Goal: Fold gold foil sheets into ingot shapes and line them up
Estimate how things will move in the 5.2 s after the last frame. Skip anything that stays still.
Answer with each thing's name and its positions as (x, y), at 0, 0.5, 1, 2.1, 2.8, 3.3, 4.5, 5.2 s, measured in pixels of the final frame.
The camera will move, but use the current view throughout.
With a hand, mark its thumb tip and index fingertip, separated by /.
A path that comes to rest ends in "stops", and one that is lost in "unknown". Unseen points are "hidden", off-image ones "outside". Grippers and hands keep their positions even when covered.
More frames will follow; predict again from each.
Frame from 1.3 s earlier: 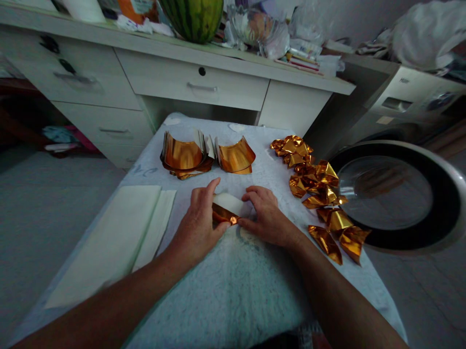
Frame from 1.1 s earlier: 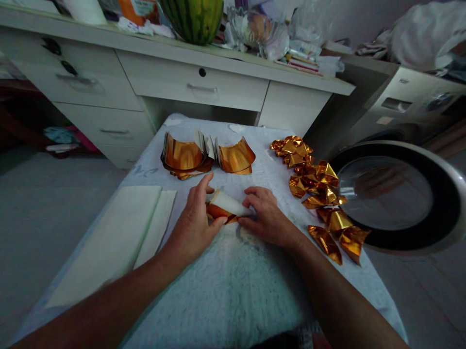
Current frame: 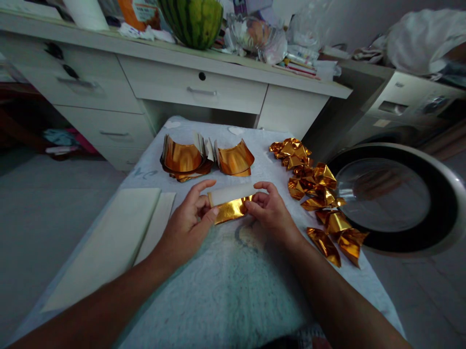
gold foil sheet with white backing: (232, 204) (236, 207) (237, 214) (233, 218) (233, 218) (232, 216) (228, 220) (228, 219)
left hand: (218, 207)/(217, 183) (216, 218)/(227, 205) (223, 223)/(240, 220) (228, 231)/(229, 235) (230, 230)/(231, 234) (231, 229)/(233, 236) (223, 227)/(223, 234) (221, 225)/(221, 231)
right hand: (244, 202)/(253, 189) (248, 198)/(259, 192) (244, 204)/(251, 195) (245, 234)/(237, 225) (241, 226)/(236, 229) (238, 227)/(235, 231) (233, 223)/(234, 229) (234, 222)/(237, 227)

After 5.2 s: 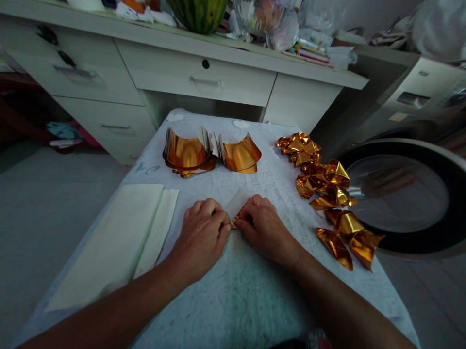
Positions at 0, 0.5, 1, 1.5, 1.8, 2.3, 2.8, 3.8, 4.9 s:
gold foil sheet with white backing: (234, 217) (233, 218) (236, 219) (240, 219) (239, 219) (241, 219) (245, 216) (239, 204) (235, 197)
left hand: (227, 224)/(227, 230) (226, 224)/(226, 229) (223, 225)/(238, 219) (225, 224)/(238, 218) (222, 226)/(237, 218) (222, 226)/(238, 220) (234, 222)/(239, 221) (228, 213)/(225, 186) (229, 209)/(231, 194)
right hand: (240, 220)/(243, 226) (239, 220)/(243, 225) (239, 218)/(243, 217) (235, 222)/(239, 209) (244, 222)/(239, 203) (251, 223)/(241, 201) (255, 202)/(255, 197) (249, 205)/(250, 199) (237, 213)/(244, 197)

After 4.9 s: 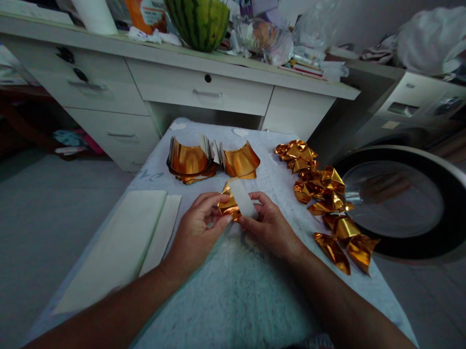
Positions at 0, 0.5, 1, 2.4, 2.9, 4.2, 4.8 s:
gold foil sheet with white backing: (234, 203) (229, 208) (229, 216) stops
left hand: (230, 214)/(231, 200) (221, 209)/(226, 196) (222, 217)/(234, 210) (222, 232)/(225, 235) (223, 235)/(226, 235) stops
right hand: (237, 218)/(243, 203) (252, 232)/(240, 205) (239, 235)/(232, 239) (232, 232)/(232, 234) (233, 231)/(232, 232) (235, 230)/(232, 231) (231, 233)/(233, 227)

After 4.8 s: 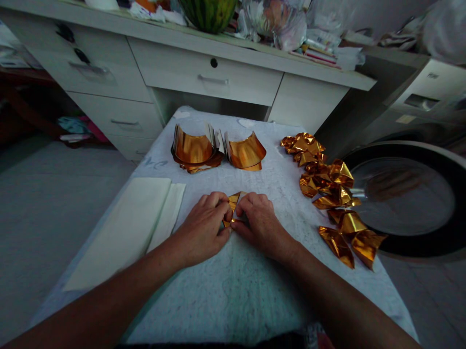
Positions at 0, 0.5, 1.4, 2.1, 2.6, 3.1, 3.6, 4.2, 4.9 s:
left hand: (226, 226)/(229, 224) (225, 227)/(230, 224) (219, 223)/(229, 216) (224, 217)/(231, 217) (220, 197)/(225, 197) (222, 203)/(226, 205) (222, 206)/(226, 208) (226, 213)/(233, 215) (230, 236)/(233, 228)
right hand: (235, 223)/(237, 217) (247, 217)/(247, 206) (249, 199)/(246, 203) (252, 204)/(253, 204) (246, 212)/(246, 206) (243, 217)/(243, 214) (242, 217)/(230, 215) (244, 220)/(243, 226) (244, 241)/(240, 227)

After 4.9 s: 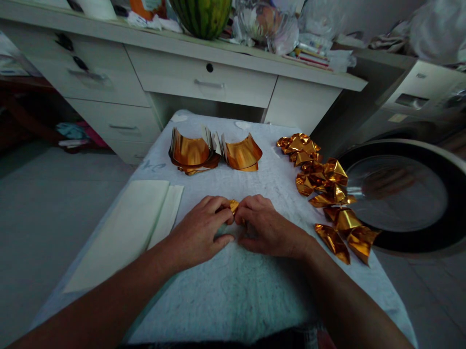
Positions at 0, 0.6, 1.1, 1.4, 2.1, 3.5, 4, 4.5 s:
left hand: (228, 236)/(231, 228) (229, 226)/(231, 230) (231, 237)/(234, 230) (228, 232)/(235, 229) (232, 226)/(234, 230) stops
right hand: (241, 240)/(238, 227) (242, 243)/(238, 231) (240, 239)/(236, 236) (241, 236)/(234, 237) (252, 228)/(240, 222) (244, 221)/(240, 224) (240, 224)/(240, 225) (243, 225)/(240, 224)

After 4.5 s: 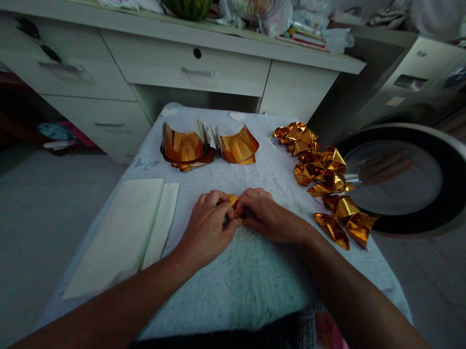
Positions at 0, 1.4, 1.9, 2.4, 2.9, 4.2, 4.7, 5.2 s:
left hand: (232, 219)/(232, 222) (231, 218)/(233, 221) (231, 219)/(232, 220) (229, 221)/(234, 221) (228, 221)/(234, 221) (214, 225)/(231, 208) (211, 219)/(230, 198) (212, 209)/(216, 208)
right hand: (243, 219)/(240, 218) (241, 214)/(239, 219) (240, 217)/(241, 219) (235, 218)/(240, 219) (246, 218)/(236, 215) (236, 222)/(235, 224) (239, 219)/(231, 215) (237, 223)/(235, 221)

